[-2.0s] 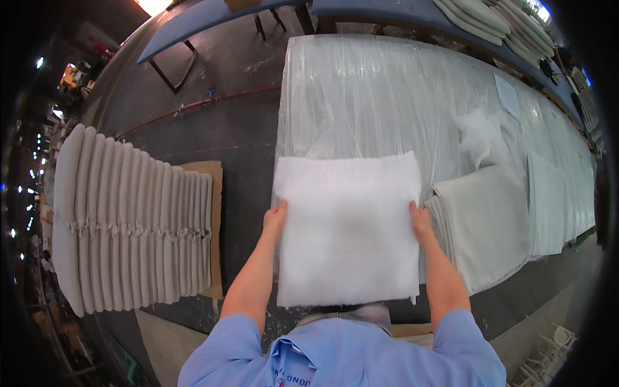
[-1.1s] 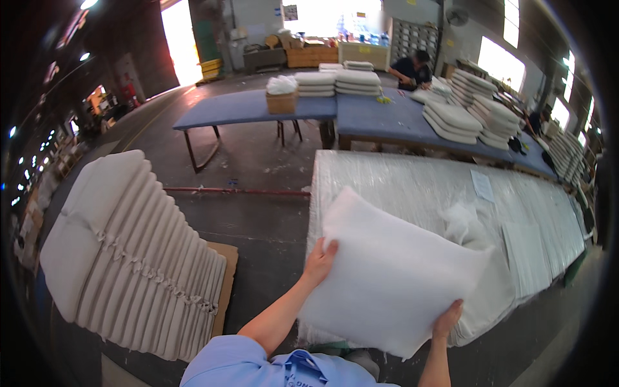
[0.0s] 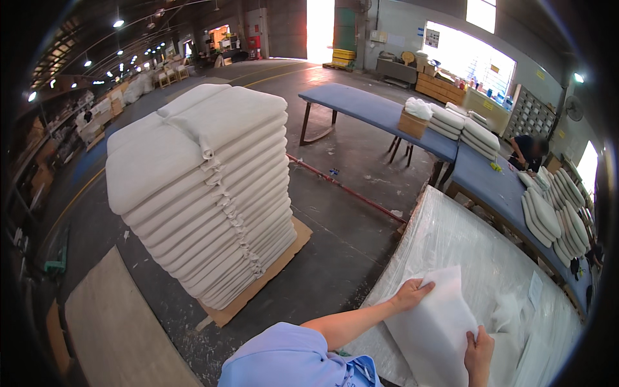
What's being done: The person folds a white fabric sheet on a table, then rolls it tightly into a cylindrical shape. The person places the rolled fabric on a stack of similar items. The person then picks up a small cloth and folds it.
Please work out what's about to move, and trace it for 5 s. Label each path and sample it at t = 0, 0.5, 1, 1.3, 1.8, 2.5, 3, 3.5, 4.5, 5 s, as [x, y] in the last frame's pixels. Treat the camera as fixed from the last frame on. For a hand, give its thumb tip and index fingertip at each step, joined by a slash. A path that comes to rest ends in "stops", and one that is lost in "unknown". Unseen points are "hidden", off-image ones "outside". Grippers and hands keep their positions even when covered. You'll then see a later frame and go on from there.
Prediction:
white batting-wrapped foam cushion: [437, 329] [433, 325] [438, 336] [439, 335] [445, 324] [441, 338] [441, 333] [452, 331] [418, 335] [413, 334]
left hand: [435, 282]/[439, 285] [425, 271]/[421, 259] [448, 351]/[463, 331] [447, 360]/[459, 337] [460, 367]/[472, 346] [450, 372]/[462, 347] [444, 370]/[463, 347] [449, 355]/[462, 342] [406, 381]/[426, 370] [413, 283]/[417, 268]
right hand: [469, 335]/[474, 337] [464, 325]/[465, 325] [475, 336]/[476, 337] [477, 347]/[480, 349] [477, 347]/[478, 349] [504, 353]/[504, 349] [474, 370]/[471, 368] [479, 366]/[473, 365] [422, 311]/[419, 310] [418, 308]/[409, 307]

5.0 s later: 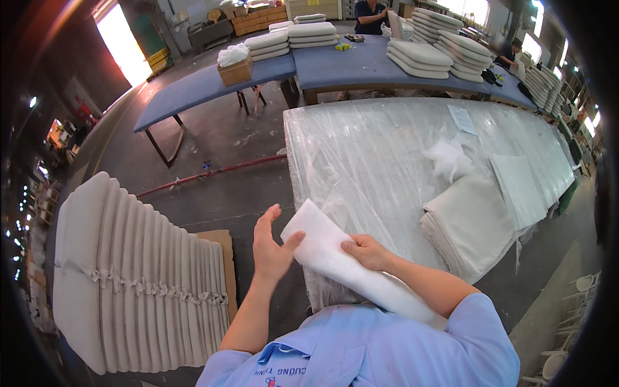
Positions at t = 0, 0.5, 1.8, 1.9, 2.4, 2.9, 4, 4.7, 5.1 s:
white batting-wrapped foam cushion: [358, 268] [368, 260] [374, 251] [374, 252] [377, 250] [390, 250] [367, 248] [384, 245] [382, 239]
left hand: [307, 236]/[298, 219] [305, 199]/[302, 198] [371, 234]/[364, 205] [372, 233]/[366, 204] [389, 265]/[393, 238] [400, 271]/[405, 244] [395, 303]/[406, 274] [402, 303]/[415, 272] [400, 303]/[423, 267]
right hand: [341, 244]/[333, 247] [349, 224]/[348, 232] [384, 227]/[376, 233] [382, 230]/[379, 236] [399, 243]/[386, 258] [403, 278]/[402, 284] [402, 278]/[399, 282] [408, 234]/[391, 241] [401, 253]/[387, 256]

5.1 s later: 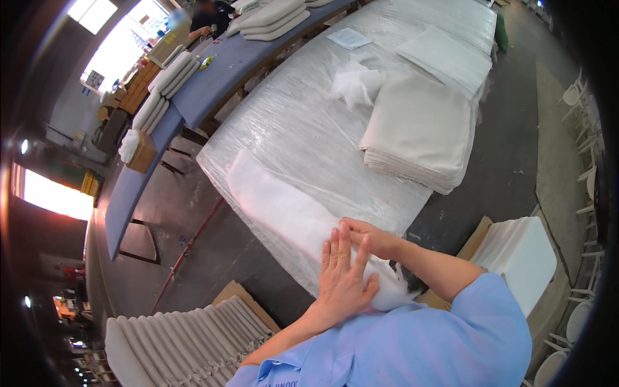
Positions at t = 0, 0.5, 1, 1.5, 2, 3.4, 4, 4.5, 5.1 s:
white batting-wrapped foam cushion: [311, 230] [310, 237] [310, 236] [305, 230] [320, 233] [334, 233] [316, 241] [324, 239] [315, 244]
left hand: [373, 275]/[365, 234] [322, 248]/[310, 219] [320, 249]/[311, 219] [323, 240]/[298, 198] [298, 216]/[285, 193] [284, 199]/[273, 177] [274, 209]/[252, 182] [280, 205]/[271, 182] [273, 204]/[268, 182]
right hand: [342, 227]/[336, 234] [336, 236]/[342, 241] [348, 232]/[349, 239] [308, 208]/[306, 216] [327, 214]/[329, 218] [329, 208]/[339, 213] [266, 193]/[275, 202] [302, 198]/[305, 208] [311, 199]/[323, 207]

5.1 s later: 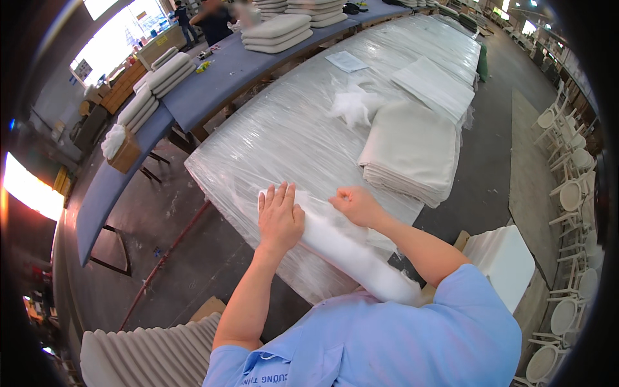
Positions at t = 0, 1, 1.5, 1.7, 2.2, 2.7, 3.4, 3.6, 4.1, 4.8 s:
white batting-wrapped foam cushion: [337, 248] [341, 244] [330, 241] [337, 243] [333, 238] [348, 249] [353, 247] [357, 253] [354, 259] [348, 260]
left hand: [297, 205]/[291, 183] [300, 203]/[294, 181] [315, 246]/[319, 245] [337, 239]/[338, 234] [361, 290]/[358, 271] [333, 287]/[340, 261] [289, 213]/[297, 201] [284, 218]/[291, 209] [287, 218]/[291, 209] [298, 196]/[301, 195]
right hand: [334, 203]/[344, 212] [325, 210]/[331, 209] [312, 213]/[318, 224] [314, 210]/[316, 221] [357, 236]/[353, 239] [371, 241]/[365, 237] [397, 238]/[390, 236] [411, 189]/[413, 196] [306, 238]/[327, 223] [331, 219]/[341, 228]

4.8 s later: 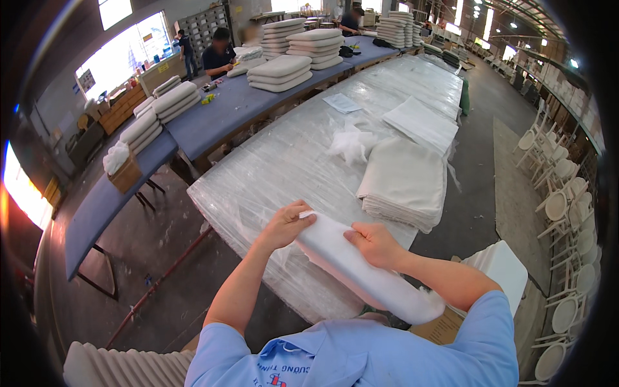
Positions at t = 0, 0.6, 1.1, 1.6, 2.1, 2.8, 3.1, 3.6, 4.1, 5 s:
white batting-wrapped foam cushion: [363, 271] [366, 272] [358, 273] [358, 271] [363, 270] [364, 273] [361, 271] [365, 266] [363, 257] [381, 262]
left hand: [315, 217]/[316, 218] [321, 213]/[321, 216] [334, 257]/[336, 243] [343, 261]/[341, 243] [357, 260]/[358, 240] [370, 252]/[364, 253] [367, 249]/[362, 250] [370, 265]/[365, 228] [399, 271]/[403, 246] [409, 264]/[403, 258]
right hand: [347, 234]/[354, 243] [320, 228]/[336, 236] [320, 219]/[323, 237] [314, 215]/[319, 231] [364, 229]/[367, 233] [385, 265]/[387, 280] [373, 262]/[375, 271] [370, 246]/[368, 259] [368, 243]/[363, 246] [409, 265]/[405, 278]

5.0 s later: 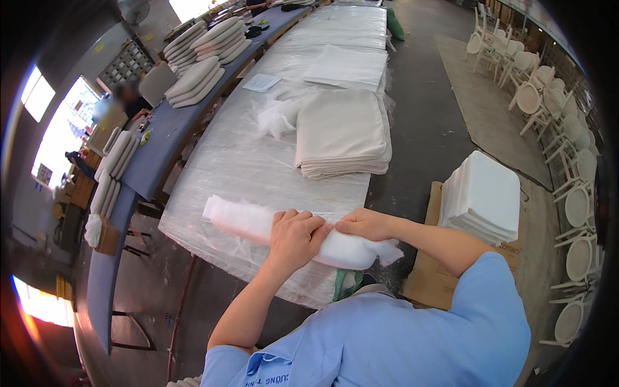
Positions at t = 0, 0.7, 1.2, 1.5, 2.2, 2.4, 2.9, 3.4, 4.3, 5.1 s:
white batting-wrapped foam cushion: [300, 234] [303, 230] [304, 234] [289, 226] [287, 224] [288, 230] [310, 232] [301, 237] [292, 238] [292, 226]
left hand: [327, 228]/[322, 223] [356, 236]/[320, 197] [354, 236]/[341, 232] [354, 227]/[340, 219] [368, 237]/[353, 213] [364, 241]/[352, 217] [353, 255]/[342, 229] [351, 257]/[342, 230] [356, 263]/[331, 222] [319, 226]/[285, 204]
right hand: [335, 226]/[343, 239] [325, 225]/[328, 233] [368, 202]/[359, 200] [367, 248]/[358, 231] [352, 226]/[348, 233] [341, 226]/[342, 228] [360, 249]/[352, 244] [337, 233]/[330, 229] [331, 245]/[333, 241] [271, 191]/[271, 192]

